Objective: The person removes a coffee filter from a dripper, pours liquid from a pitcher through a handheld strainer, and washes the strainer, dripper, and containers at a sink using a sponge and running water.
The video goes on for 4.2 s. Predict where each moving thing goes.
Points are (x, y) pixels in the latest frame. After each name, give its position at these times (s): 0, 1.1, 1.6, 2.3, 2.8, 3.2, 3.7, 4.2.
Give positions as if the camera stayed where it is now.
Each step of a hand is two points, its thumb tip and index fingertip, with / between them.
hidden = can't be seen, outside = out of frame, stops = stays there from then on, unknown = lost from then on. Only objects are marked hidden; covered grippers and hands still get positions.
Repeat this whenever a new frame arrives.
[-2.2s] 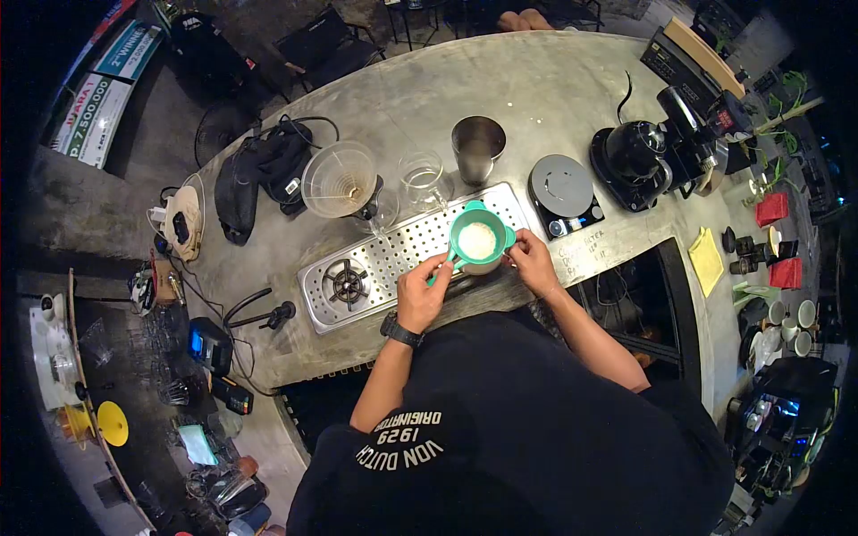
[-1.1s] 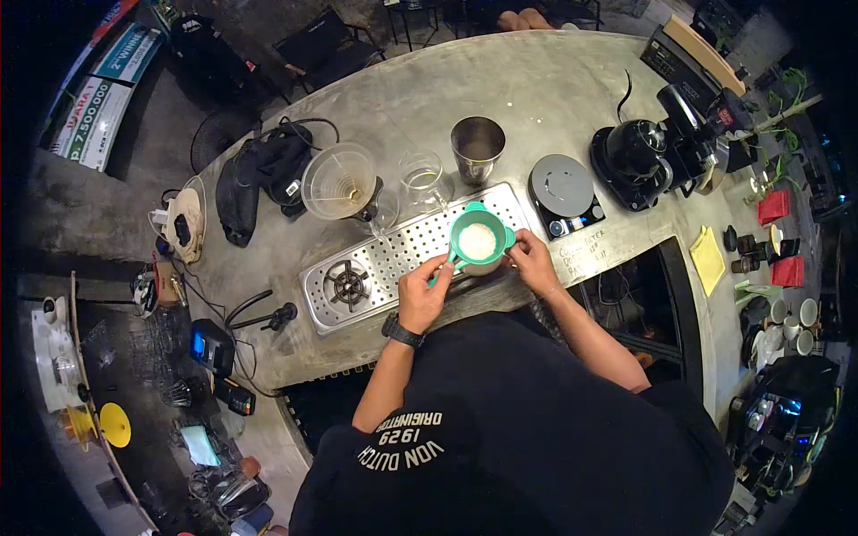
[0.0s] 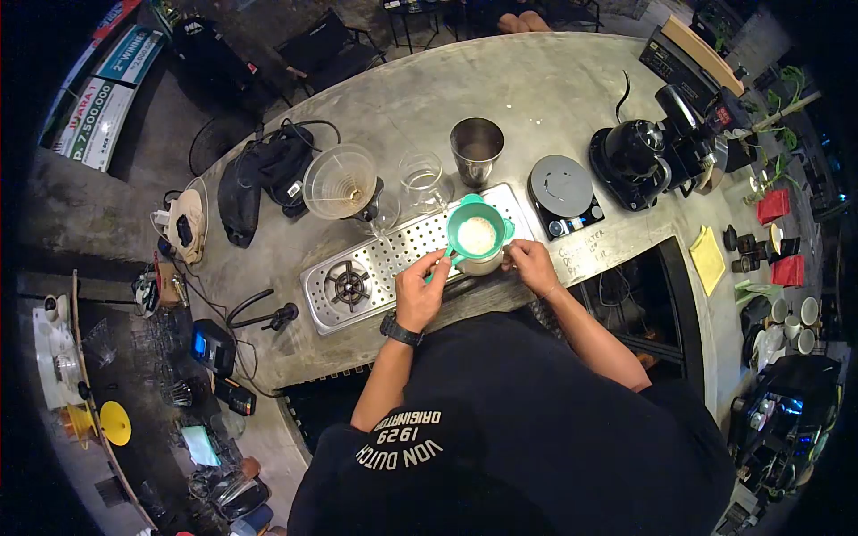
green handheld strainer: (475, 232) (478, 215) (479, 225) (479, 233) (477, 235) (473, 233) (480, 234) (474, 238)

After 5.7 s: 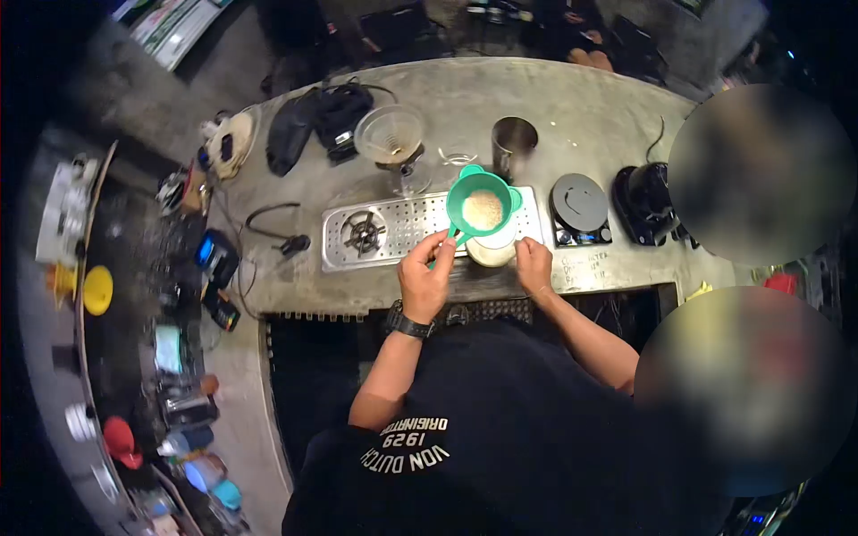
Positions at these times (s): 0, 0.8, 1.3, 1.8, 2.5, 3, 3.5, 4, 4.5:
green handheld strainer: (479, 205) outside outside outside outside outside outside stops
glass pitcher of milky liquid: (492, 247) (392, 500) outside outside outside stops
left hand: (449, 248)/(449, 239) outside outside outside outside outside outside stops
right hand: (517, 245)/(518, 259) (396, 501)/(405, 501) outside outside outside outside outside outside outside

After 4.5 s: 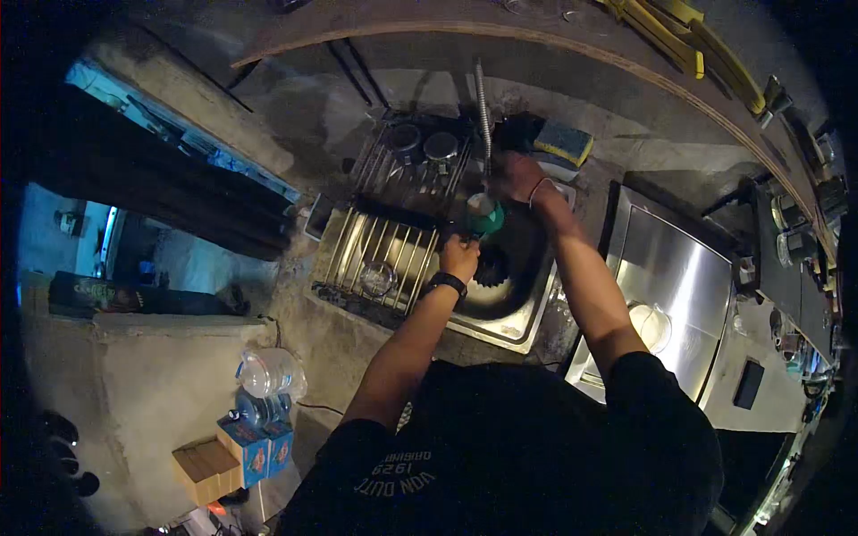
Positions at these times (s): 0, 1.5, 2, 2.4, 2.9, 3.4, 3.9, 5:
green handheld strainer: (483, 214) (488, 212) (484, 204) (482, 205) (490, 200) (490, 226) (472, 254) (477, 225)
yellow and green sponge: (563, 142) (563, 142) (563, 142) (563, 142) (553, 143) (546, 181) (483, 254) (492, 246)
left hand: (471, 245)/(470, 249) (473, 243)/(462, 239) (472, 238)/(465, 240) (477, 242)/(476, 243) (481, 232)/(485, 233) (476, 237)/(480, 238) (472, 241)/(475, 242) (472, 245)/(476, 249)
right hand: (495, 180)/(496, 166) (491, 185)/(491, 172) (487, 216)/(487, 190) (525, 178)/(534, 167) (547, 140)/(553, 130) (530, 174)/(547, 160) (478, 248)/(485, 252) (487, 249)/(478, 260)

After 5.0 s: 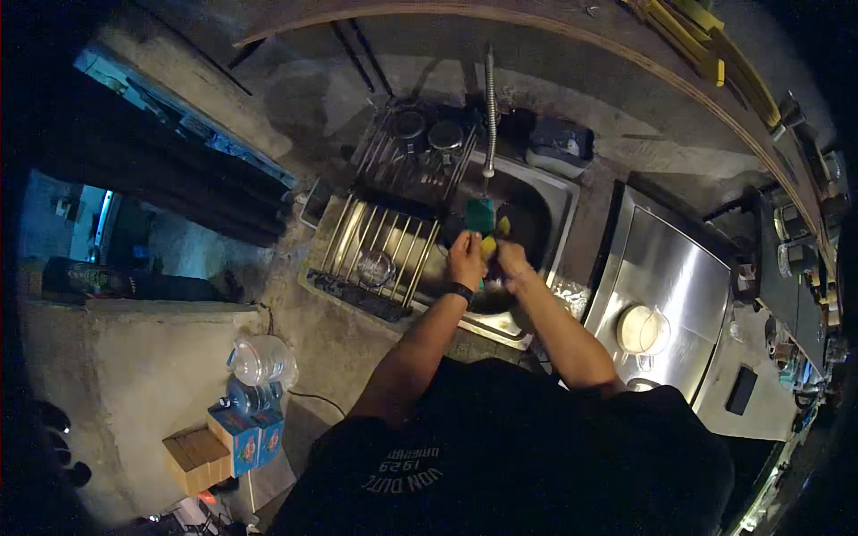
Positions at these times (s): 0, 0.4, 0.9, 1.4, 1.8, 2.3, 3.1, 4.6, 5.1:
green handheld strainer: (480, 217) (478, 239) (480, 247) (471, 250) (466, 249) (477, 252) (496, 205) (481, 222) (481, 222)
yellow and green sponge: (493, 240) (497, 251) (502, 260) (484, 240) (480, 244) (486, 248) hidden (477, 251) (488, 256)
black ribbed coffee dripper: (496, 265) (496, 265) (496, 265) hidden hidden hidden (499, 257) (468, 260) (489, 271)
left hand: (474, 237)/(478, 242) (488, 255)/(484, 252) (479, 241)/(474, 247) (458, 227)/(478, 233) (459, 225)/(475, 231) (460, 228)/(466, 232) (495, 270)/(480, 263) (455, 237)/(460, 254) (467, 240)/(467, 257)
right hand: (489, 243)/(479, 253) (490, 228)/(496, 228) (503, 234)/(506, 237) (503, 223)/(504, 228) (486, 220)/(487, 225) (485, 226)/(484, 231) (498, 222)/(502, 219) (481, 260)/(486, 249) (490, 266)/(493, 257)

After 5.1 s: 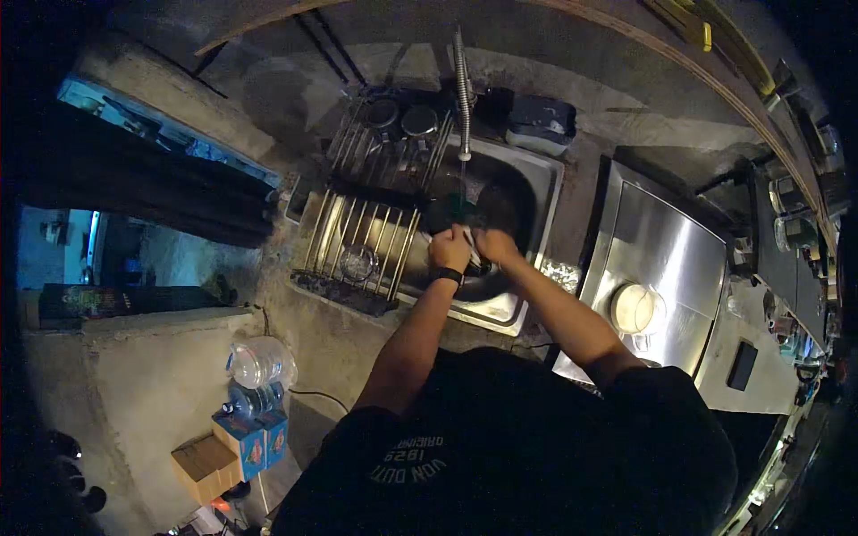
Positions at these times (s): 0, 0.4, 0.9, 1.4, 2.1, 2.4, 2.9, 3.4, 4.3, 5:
green handheld strainer: (460, 210) (460, 210) (460, 210) (460, 210) (460, 210) (460, 210) (460, 210) (460, 210) (460, 210) (455, 190)
yellow and green sponge: (472, 241) (477, 230) (480, 215) (486, 204) (462, 231) (493, 208) (472, 238) (454, 239) (470, 250) hidden
black ribbed coffee dripper: (472, 257) (462, 241) (468, 245) (467, 238) (459, 241) (464, 237) (469, 247) (462, 231) (469, 259) (481, 264)
left hand: (450, 226)/(452, 244) (438, 222)/(451, 236) (440, 222)/(459, 231) (437, 215)/(456, 217) (435, 217)/(460, 222) (423, 221)/(448, 228) (446, 215)/(459, 225) (444, 217)/(457, 217) (445, 231)/(457, 240) (471, 246)/(464, 242)
right hand: (475, 252)/(477, 242) (466, 232)/(467, 222) (476, 218)/(475, 210) (486, 212)/(484, 203) (459, 244)/(458, 234) (466, 234)/(476, 229) (475, 220)/(484, 224) (467, 238)/(475, 239) (468, 241)/(463, 248) (502, 193)/(494, 184)

